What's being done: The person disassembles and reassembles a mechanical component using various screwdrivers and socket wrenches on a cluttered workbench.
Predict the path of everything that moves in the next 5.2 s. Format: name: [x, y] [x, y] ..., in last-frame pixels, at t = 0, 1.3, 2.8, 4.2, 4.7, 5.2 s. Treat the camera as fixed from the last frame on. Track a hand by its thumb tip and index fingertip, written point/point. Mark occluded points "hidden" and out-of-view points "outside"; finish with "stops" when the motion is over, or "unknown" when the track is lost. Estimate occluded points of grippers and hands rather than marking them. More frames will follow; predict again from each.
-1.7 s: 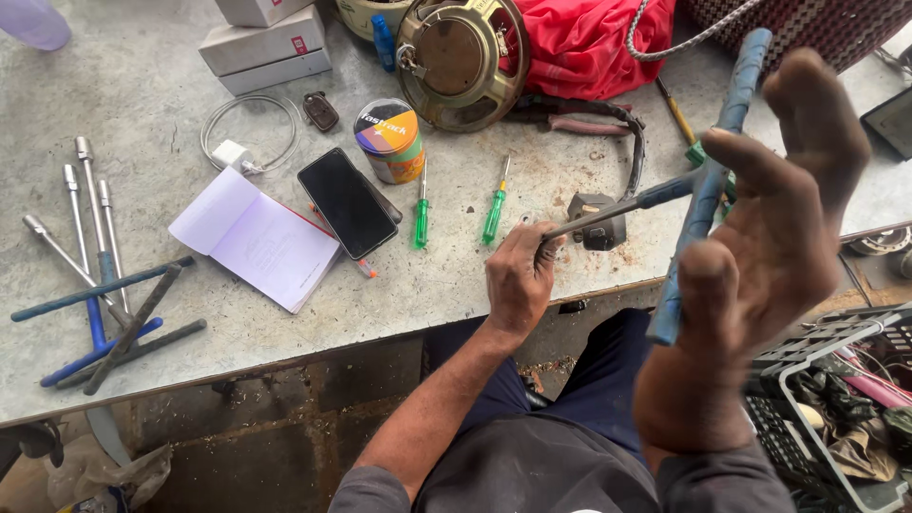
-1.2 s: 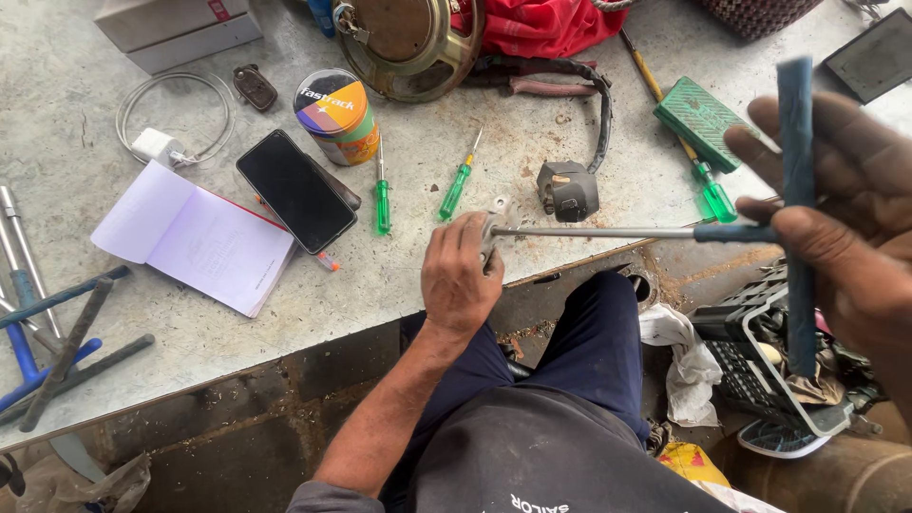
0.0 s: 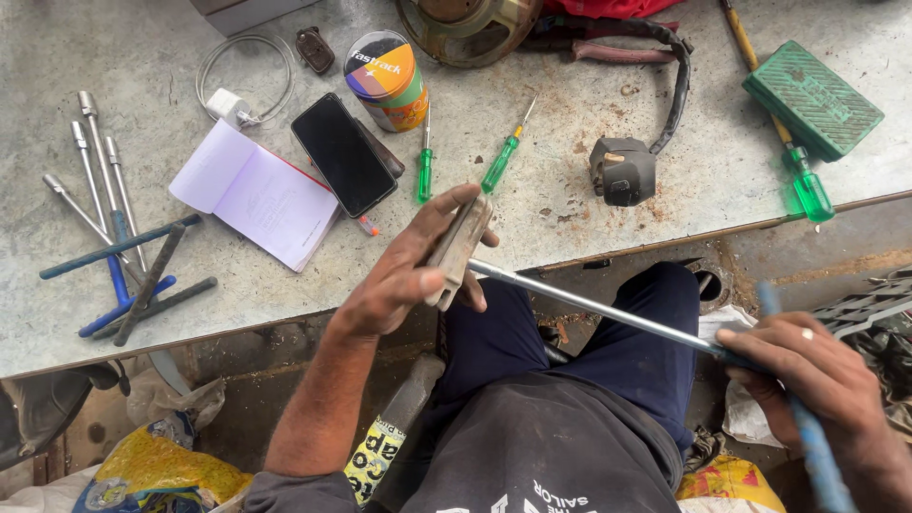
T-handle socket wrench with blue grip: [670, 335] [664, 298] [640, 309] [780, 299] [770, 264] [752, 293]
silver metal footrest bracket: [462, 251] [516, 160] [474, 206] [540, 304] [504, 252] [523, 201]
dark rubber footrest pad: [446, 239] [503, 156] [462, 203] hidden hidden hidden
left hand: [450, 270]/[469, 185] [508, 204]/[501, 196] [485, 219]/[487, 189] [509, 260]/[535, 211] [532, 287]/[539, 203] [513, 242]/[512, 178]
right hand: [736, 372]/[730, 326] [721, 351]/[720, 322] [699, 347]/[688, 327] outside outside outside

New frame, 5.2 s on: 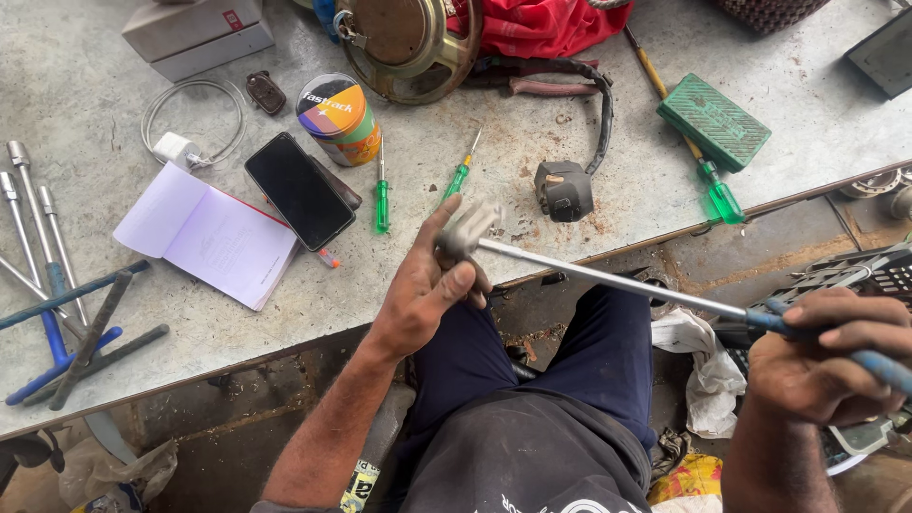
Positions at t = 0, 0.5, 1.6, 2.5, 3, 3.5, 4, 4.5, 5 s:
T-handle socket wrench with blue grip: [684, 301] [681, 311] [683, 218] [610, 319] [610, 314] [561, 364] [532, 301] [516, 299] [528, 298]
silver metal footrest bracket: [470, 228] [469, 287] [431, 268] [431, 259] [437, 264] [424, 242] [354, 147] [362, 163] [384, 159]
dark rubber footrest pad: hidden hidden [418, 254] [416, 258] [424, 263] [409, 240] [329, 139] [342, 160] [364, 156]
left hand: [462, 267]/[460, 207] [460, 249]/[474, 249] [424, 255]/[443, 219] [464, 269]/[442, 239] [463, 281]/[444, 235] [448, 263]/[418, 250] [374, 199]/[338, 173] [396, 218]/[354, 198] [410, 212]/[377, 197]
right hand: [859, 374]/[837, 337] [862, 362]/[825, 342] [752, 289]/[745, 283] [683, 348]/[711, 350] [673, 341]/[701, 346] [658, 451]/[590, 394] [635, 382]/[544, 339] [561, 485]/[521, 329] [574, 343]/[553, 319]

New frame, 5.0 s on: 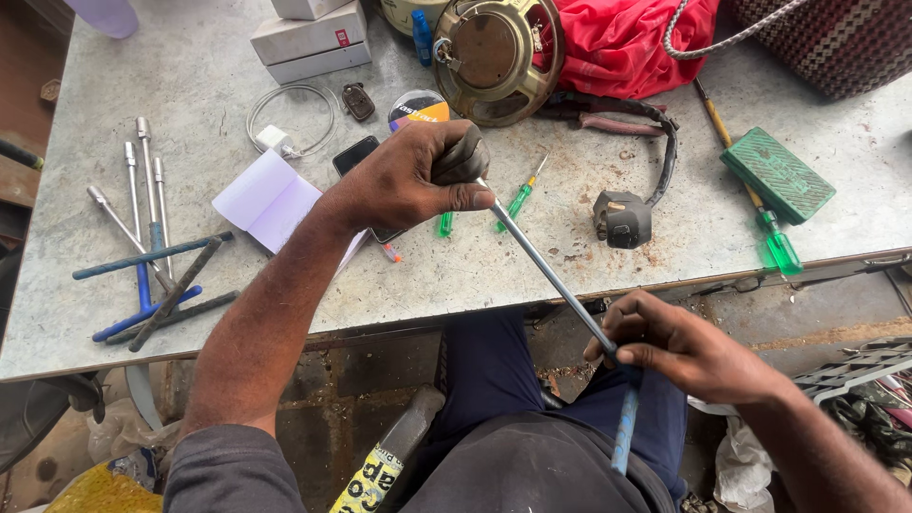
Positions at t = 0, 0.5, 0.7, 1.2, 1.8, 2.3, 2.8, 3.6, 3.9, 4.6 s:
T-handle socket wrench with blue grip: [577, 308] [626, 278] [628, 285] [618, 262] [601, 312] [594, 294] [621, 270] [631, 241] [634, 230] [616, 168]
silver metal footrest bracket: [475, 157] [512, 192] [498, 182] [471, 184] [479, 200] [471, 182] [502, 146] [505, 135] [497, 125] [487, 115]
dark rubber footrest pad: [457, 151] [496, 193] [482, 183] [457, 181] [465, 195] [457, 179] [488, 143] [491, 133] [483, 123] [472, 112]
left hand: [489, 206]/[460, 190] [541, 226]/[496, 208] [530, 219]/[485, 201] [501, 222]/[481, 193] [502, 246]/[489, 209] [496, 231]/[484, 190] [519, 193]/[514, 153] [523, 182]/[518, 146] [523, 159]/[511, 133] [506, 121]/[489, 111]
right hand: [619, 356]/[599, 331] [665, 308]/[632, 276] [666, 335]/[663, 325] [663, 315]/[657, 279] [641, 356]/[625, 358] [610, 339]/[615, 333] [628, 307]/[624, 286] [644, 291]/[649, 269] [646, 258]/[650, 260] [632, 186]/[631, 185]

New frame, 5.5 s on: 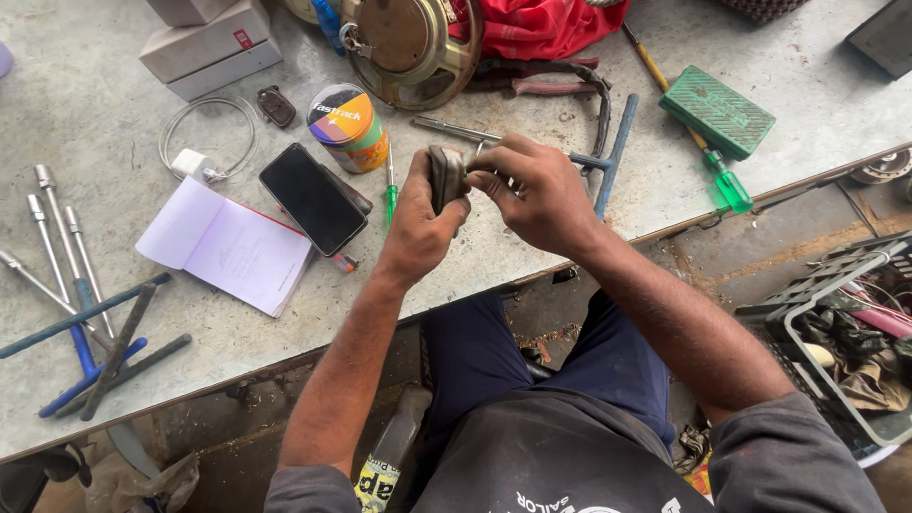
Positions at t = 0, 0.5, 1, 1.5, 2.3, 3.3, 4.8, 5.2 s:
silver metal footrest bracket: [453, 177] [464, 174] [466, 171] [465, 171] [464, 169] [443, 182] [505, 167] [587, 212]
dark rubber footrest pad: [437, 178] [453, 174] [456, 171] [456, 171] [456, 169] [427, 175] [448, 169] [486, 191]
small silver bolt: hidden [478, 150] hidden hidden hidden hidden [484, 195] [484, 195]
left hand: [464, 202]/[455, 171] [473, 199]/[460, 169] [474, 199]/[462, 164] [471, 198]/[461, 162] [470, 197]/[459, 162] [416, 161]/[439, 144] [475, 160]/[458, 149] [494, 214]/[481, 170]
right hand: [476, 184]/[477, 170] [474, 180]/[475, 171] [482, 176]/[481, 168] [481, 171]/[480, 171] [480, 176]/[481, 171] [449, 237]/[474, 183] [526, 186]/[497, 167] [602, 245]/[606, 205]

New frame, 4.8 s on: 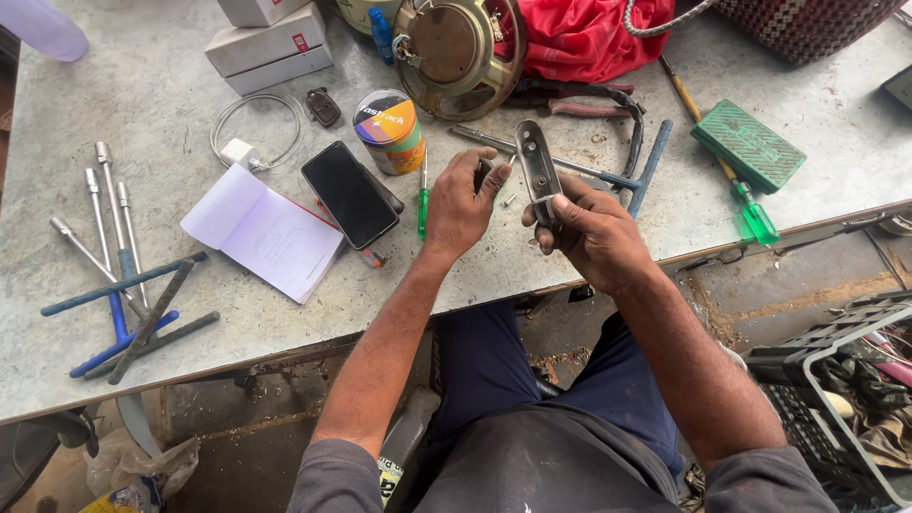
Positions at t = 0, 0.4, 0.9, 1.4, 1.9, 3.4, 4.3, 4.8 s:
silver metal footrest bracket: [539, 174] [616, 221] [761, 246] [628, 296] [617, 296] [602, 335] hidden hidden
dark rubber footrest pad: [482, 175] [516, 199] [527, 230] [515, 233] stops
left hand: [510, 166]/[493, 156] [523, 221]/[513, 178] [548, 268]/[532, 218] [603, 314]/[601, 270] [594, 313]/[592, 273] [568, 329]/[563, 296] [489, 352]/[485, 342] [506, 371]/[504, 355]
right hand: [558, 193]/[530, 174] [628, 255]/[635, 216] [768, 286]/[790, 263] [685, 295]/[655, 289] [675, 298]/[637, 297] [635, 356]/[619, 329] unknown

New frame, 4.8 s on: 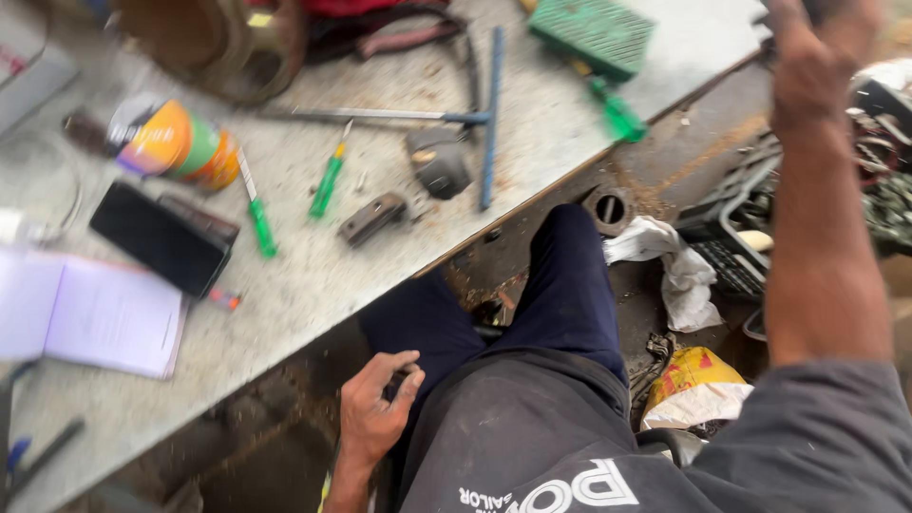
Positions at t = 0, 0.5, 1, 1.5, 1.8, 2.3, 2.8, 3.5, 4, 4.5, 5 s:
dark rubber footrest pad: [373, 219] [373, 219] [373, 219] [373, 219] [373, 219] [364, 223] [426, 242] hidden hidden hidden hidden
left hand: [418, 371]/[412, 354] [374, 384]/[379, 366] [353, 439]/[354, 410] [368, 394]/[355, 375] [383, 295]/[357, 266] [349, 243]/[347, 226] [427, 286]/[392, 261] [421, 265]/[376, 240] [420, 262]/[384, 239] stops
right hand: [785, 32]/[803, 16] [467, 343]/[465, 323] [379, 250]/[374, 234] [476, 336]/[461, 318] [461, 240]/[444, 198] [454, 219]/[441, 170] [416, 288]/[413, 209] [613, 139]/[651, 97] unknown

